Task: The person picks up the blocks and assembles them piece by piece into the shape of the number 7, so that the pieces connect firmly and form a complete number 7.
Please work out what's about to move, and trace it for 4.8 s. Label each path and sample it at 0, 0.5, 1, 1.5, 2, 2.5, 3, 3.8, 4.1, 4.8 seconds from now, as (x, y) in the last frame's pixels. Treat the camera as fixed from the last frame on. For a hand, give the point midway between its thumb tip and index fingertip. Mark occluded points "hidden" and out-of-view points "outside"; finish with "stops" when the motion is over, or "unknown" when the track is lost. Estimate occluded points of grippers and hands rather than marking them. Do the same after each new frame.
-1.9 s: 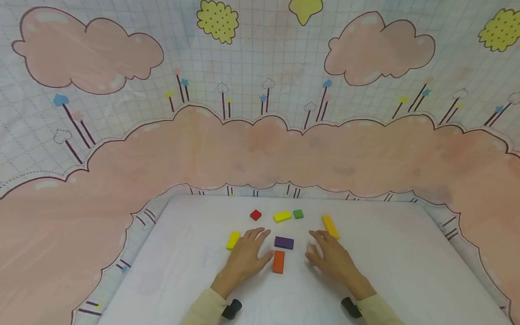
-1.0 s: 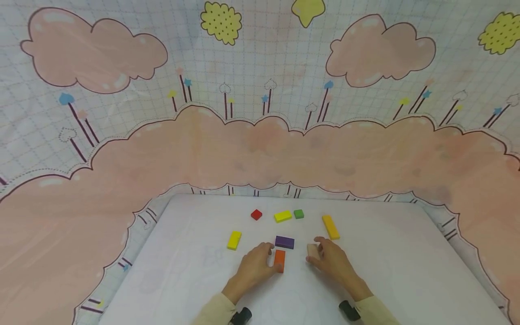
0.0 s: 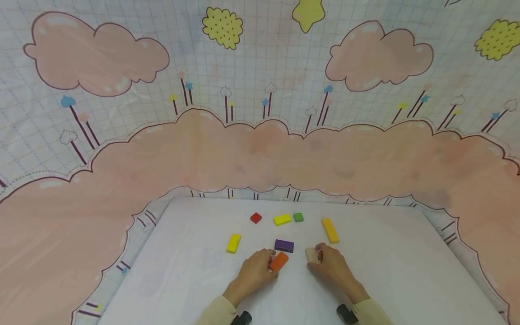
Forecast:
orange rectangular block: (279, 262) (279, 262) (278, 262) (281, 264) (285, 270) (288, 273) stops
natural wood block: (312, 256) (312, 256) (314, 256) (311, 258) (308, 261) (306, 263) stops
left hand: (271, 264) (274, 264) (272, 264) (274, 267) (279, 274) (282, 277) (282, 277) (277, 275) (276, 276) (279, 280)

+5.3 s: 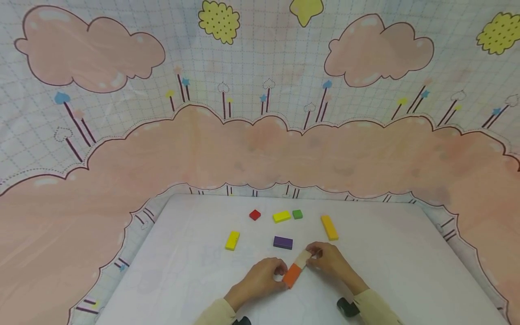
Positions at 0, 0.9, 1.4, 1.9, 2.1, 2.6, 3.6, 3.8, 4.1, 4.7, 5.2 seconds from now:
left hand: (282, 280) (287, 283) (286, 280) (290, 274) stops
right hand: (302, 256) (301, 255) (300, 255) (300, 254) (300, 255) (300, 254) (289, 240) (287, 239) stops

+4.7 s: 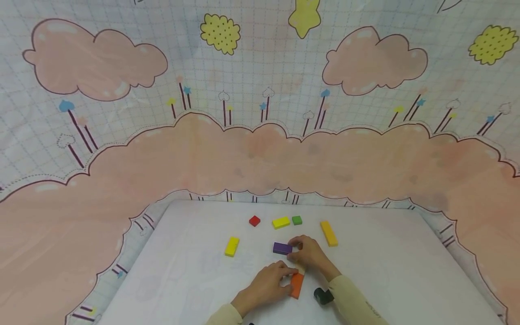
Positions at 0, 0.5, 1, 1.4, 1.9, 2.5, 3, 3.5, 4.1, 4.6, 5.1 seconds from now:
purple rectangular block: (283, 248) (284, 248) (285, 246) (287, 245) (291, 241) (297, 237) (302, 237) (306, 240) (308, 245) stops
right hand: (283, 249) (284, 249) (285, 246) (286, 244) (290, 239) (297, 234) (303, 232) (307, 236) (309, 239) (308, 241) (306, 244)

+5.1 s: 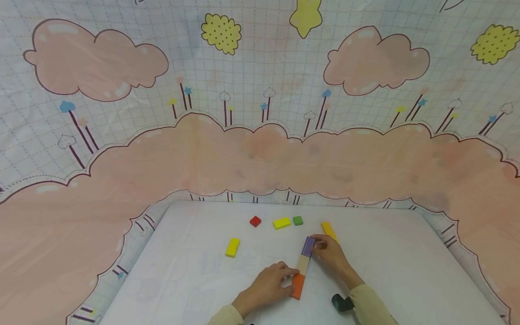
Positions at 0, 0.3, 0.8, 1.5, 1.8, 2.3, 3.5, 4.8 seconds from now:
left hand: (293, 282) (293, 281) (293, 282) (293, 283) (293, 284) (293, 283) (297, 260) (299, 260)

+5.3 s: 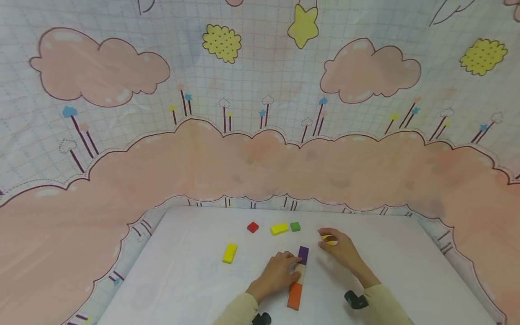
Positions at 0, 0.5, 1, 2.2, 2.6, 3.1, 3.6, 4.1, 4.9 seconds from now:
right hand: (314, 237) (321, 234) (323, 233) (321, 235) (322, 237) (324, 236) (327, 235) (326, 235) (319, 229)

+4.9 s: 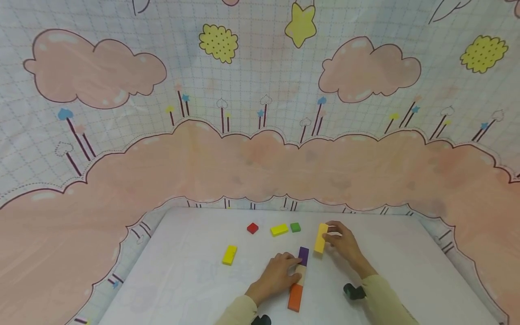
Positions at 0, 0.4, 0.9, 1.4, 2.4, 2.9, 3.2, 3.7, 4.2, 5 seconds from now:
long golden yellow block: (321, 239) (316, 237) (312, 235) (310, 234) (308, 236) stops
right hand: (319, 229) (316, 228) (313, 226) (310, 227) (307, 229) (307, 231) (306, 232) stops

